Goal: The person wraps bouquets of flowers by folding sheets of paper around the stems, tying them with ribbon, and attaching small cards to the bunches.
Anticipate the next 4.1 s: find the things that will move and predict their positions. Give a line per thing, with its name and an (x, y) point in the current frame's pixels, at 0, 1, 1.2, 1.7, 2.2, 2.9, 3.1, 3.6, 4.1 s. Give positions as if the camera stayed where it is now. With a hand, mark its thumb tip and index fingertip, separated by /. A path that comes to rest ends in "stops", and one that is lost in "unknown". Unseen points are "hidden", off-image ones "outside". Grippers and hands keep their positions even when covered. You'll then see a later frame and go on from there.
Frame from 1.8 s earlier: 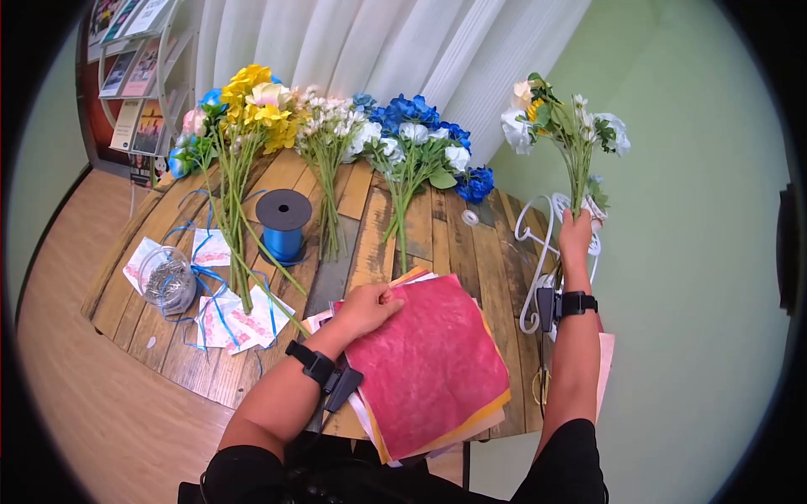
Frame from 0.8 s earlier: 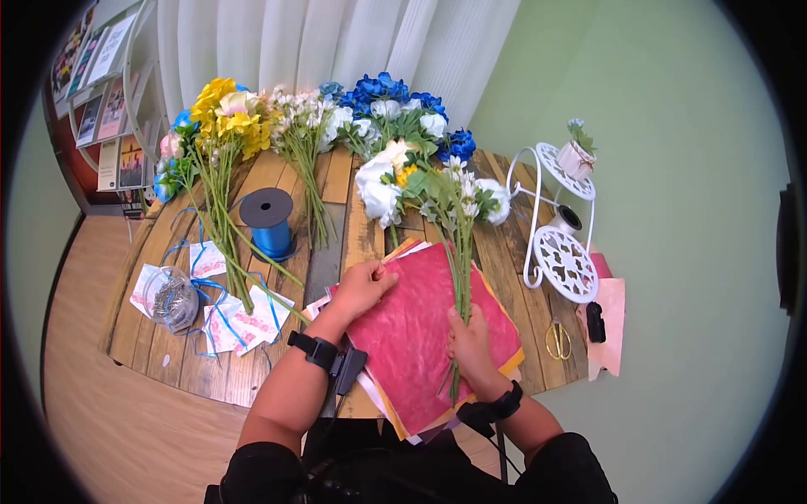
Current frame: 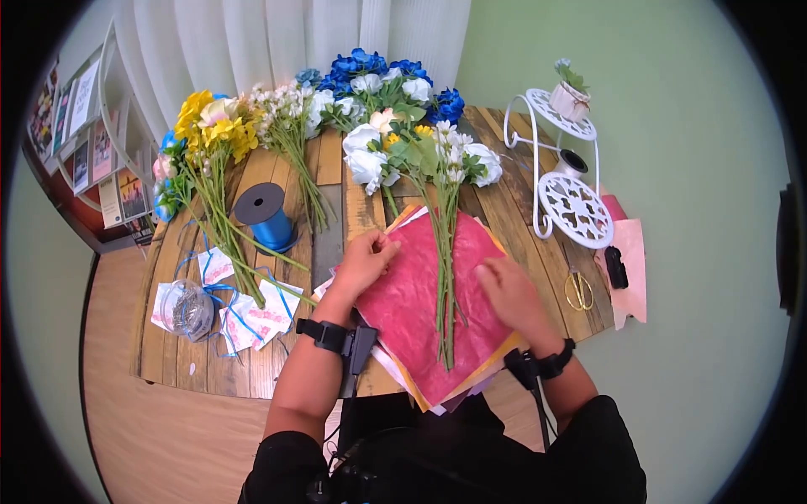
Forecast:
pink-red wrapping paper sheet: (439, 302) (443, 301) (446, 301) (445, 300) (445, 300) (444, 301) (441, 300) (424, 291) (447, 309)
left hand: (399, 246)/(389, 254) (366, 254)/(348, 252) (361, 243)/(352, 245) (369, 264)/(359, 250) (371, 262)/(357, 261) (369, 257)/(357, 262) (372, 254)/(364, 261) (395, 244)/(390, 256) (469, 261)/(467, 274)
right hand: (479, 274)/(489, 261) (532, 283)/(536, 282) (540, 281)/(540, 273) (538, 305)/(544, 287) (534, 303)/(536, 315) (531, 285)/(530, 278) (511, 279)/(511, 265) (406, 326)/(414, 307) (420, 378)/(423, 353)

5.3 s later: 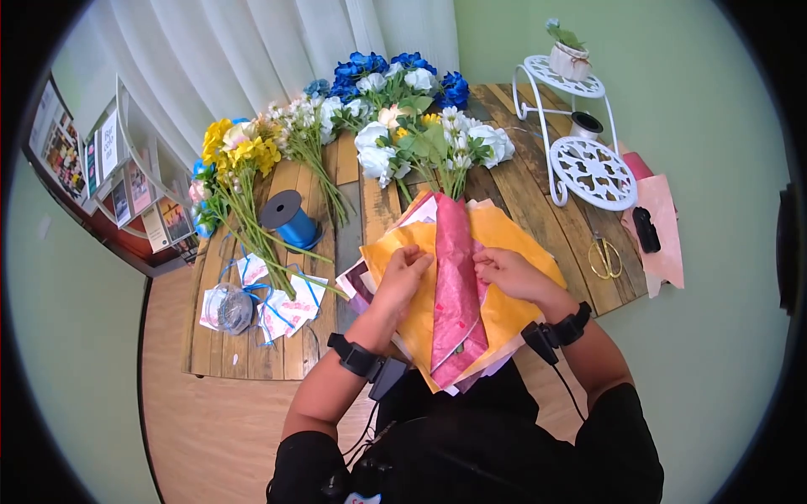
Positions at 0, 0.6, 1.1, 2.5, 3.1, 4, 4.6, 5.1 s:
mixed white and yellow flower bouquet: (449, 184) (450, 177) (448, 179) (431, 194) (436, 193) (444, 185) stops
pink-red wrapping paper sheet: (455, 290) (462, 282) (462, 286) (443, 304) (445, 301) (452, 293) (446, 298) (444, 300)
short blue ribbon piece: hidden hidden hidden hidden (284, 324) (426, 270) (424, 286) (447, 276)
left hand: (427, 254)/(422, 247) (452, 259)/(453, 248) (452, 265)/(451, 254) (323, 305)/(305, 297) (274, 287)/(272, 290) (437, 219)/(438, 264) (454, 251)/(454, 259) (451, 254)/(453, 260)
right hand: (477, 268)/(474, 262) (462, 266)/(455, 256) (460, 276)/(454, 258) (447, 309)/(441, 274) (449, 307)/(442, 271) (456, 298)/(452, 262) (472, 271)/(478, 250) (452, 267)/(450, 255)

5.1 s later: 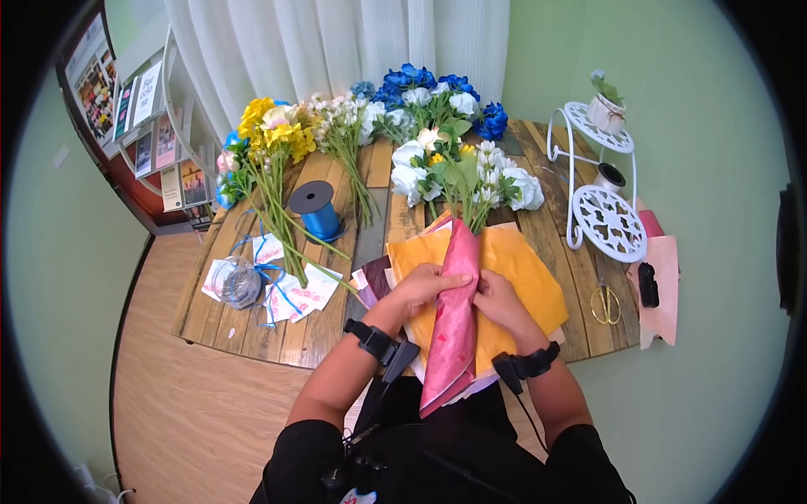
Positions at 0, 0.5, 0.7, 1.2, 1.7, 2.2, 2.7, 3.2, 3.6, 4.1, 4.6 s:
short blue ribbon piece: (460, 293) (484, 287) (482, 287) (449, 310) (463, 292) (478, 282) (473, 270) (485, 263) (465, 264) (468, 272) (469, 278)
left hand: (469, 274)/(468, 280) (472, 275)/(440, 286) (448, 285)/(437, 285) (436, 297)/(452, 292) (447, 288)/(451, 280) (449, 270)/(445, 268) (461, 266)/(464, 264) (475, 281)/(479, 281) (465, 269)/(467, 273) (461, 281)/(460, 277) (465, 283)/(469, 280)
right hand: (466, 286)/(465, 275) (497, 289)/(505, 290) (491, 290)/(498, 291) (483, 288)/(491, 288) (483, 283)/(491, 284) (486, 280)/(491, 284) (485, 280)/(491, 284) (475, 269)/(484, 273) (470, 273)/(483, 271) (471, 283)/(478, 287) (477, 260)/(472, 276)

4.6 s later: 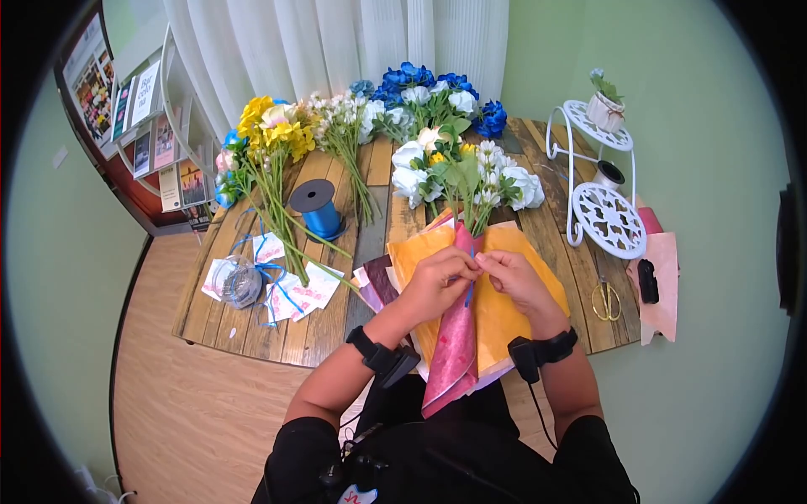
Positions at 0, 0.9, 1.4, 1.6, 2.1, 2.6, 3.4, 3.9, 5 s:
short blue ribbon piece: (472, 275) (465, 280) (462, 291) (463, 295) (464, 295) (466, 297) (463, 289) (463, 287) hidden
left hand: (468, 280)/(472, 277) (443, 274)/(439, 273) (441, 264)/(434, 271) (442, 271)/(437, 275) (450, 298)/(446, 294) (445, 303)/(444, 299) (454, 279)/(461, 287) (458, 284)/(462, 285) (462, 288)/(466, 286)
right hand: (480, 257)/(475, 272) (501, 264)/(504, 270) (498, 270)/(503, 275) (488, 282)/(494, 285) (483, 300)/(482, 296) (481, 299)/(481, 299) (483, 285)/(474, 284) (474, 295)/(469, 289) (468, 289)/(470, 285)

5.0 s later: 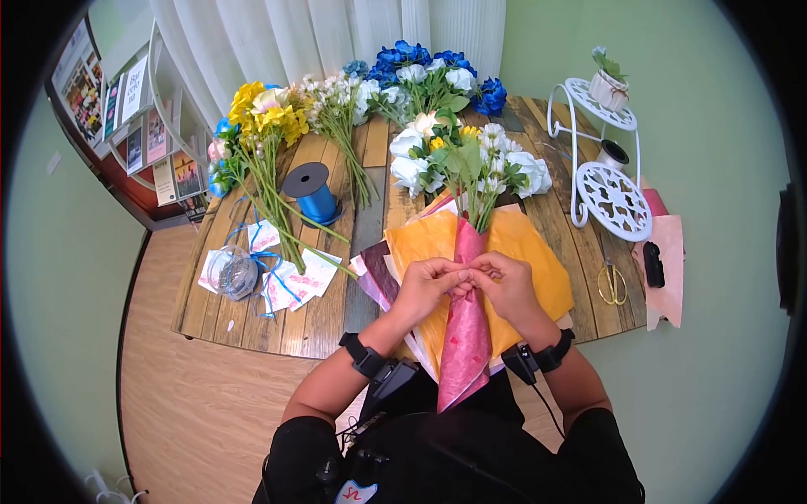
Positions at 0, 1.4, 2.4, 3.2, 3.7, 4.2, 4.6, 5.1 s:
pink-red wrapping paper sheet: (467, 314) (467, 314) (467, 314) (465, 319) (464, 317) (467, 313) (461, 314) (465, 260)
short blue ribbon piece: hidden (473, 272) (470, 282) (466, 285) (453, 291) stops
small white card with pink print: (319, 271) (319, 271) (319, 271) (319, 271) (319, 271) (316, 269) (307, 267) (291, 270)
left hand: (464, 273)/(468, 270) (464, 285)/(461, 282) (444, 296)/(446, 290) (440, 310)/(453, 300) (285, 246)/(280, 237) (316, 297)/(309, 279) (309, 290)/(306, 290) (295, 291)/(295, 291)
right hand: (471, 273)/(472, 269) (478, 265)/(482, 262) (489, 275)/(493, 277) (458, 308)/(483, 309) (467, 307)/(489, 307) (470, 296)/(488, 292) (452, 280)/(465, 276) (217, 257)/(221, 250)

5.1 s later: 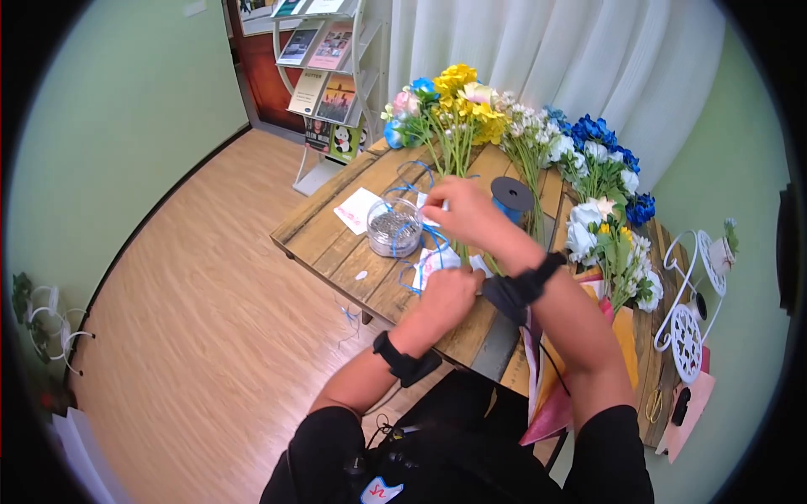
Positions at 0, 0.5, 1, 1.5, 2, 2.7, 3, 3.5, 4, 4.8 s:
small white card with pink print: (479, 267) hidden hidden hidden hidden hidden hidden (492, 235) (606, 286) (615, 323)
small metal pin: hidden hidden hidden hidden hidden (394, 202) (393, 191) (450, 170) (650, 252) (654, 280)
left hand: (471, 287)/(470, 287) (468, 284)/(471, 268) (470, 289)/(468, 277) (467, 286)/(466, 271) (467, 287)/(467, 273) (473, 287)/(469, 272) (465, 276)/(461, 268) (476, 248)/(473, 245) (583, 284)/(579, 274) (611, 311)/(613, 305)
right hand: (427, 211)/(431, 207) (411, 223)/(404, 215) (406, 229)/(407, 222) (400, 220)/(410, 219) (407, 215)/(404, 216) (405, 206)/(402, 203) (398, 194)/(404, 194) (461, 151)/(467, 154) (663, 245)/(660, 242) (663, 281)/(660, 278)

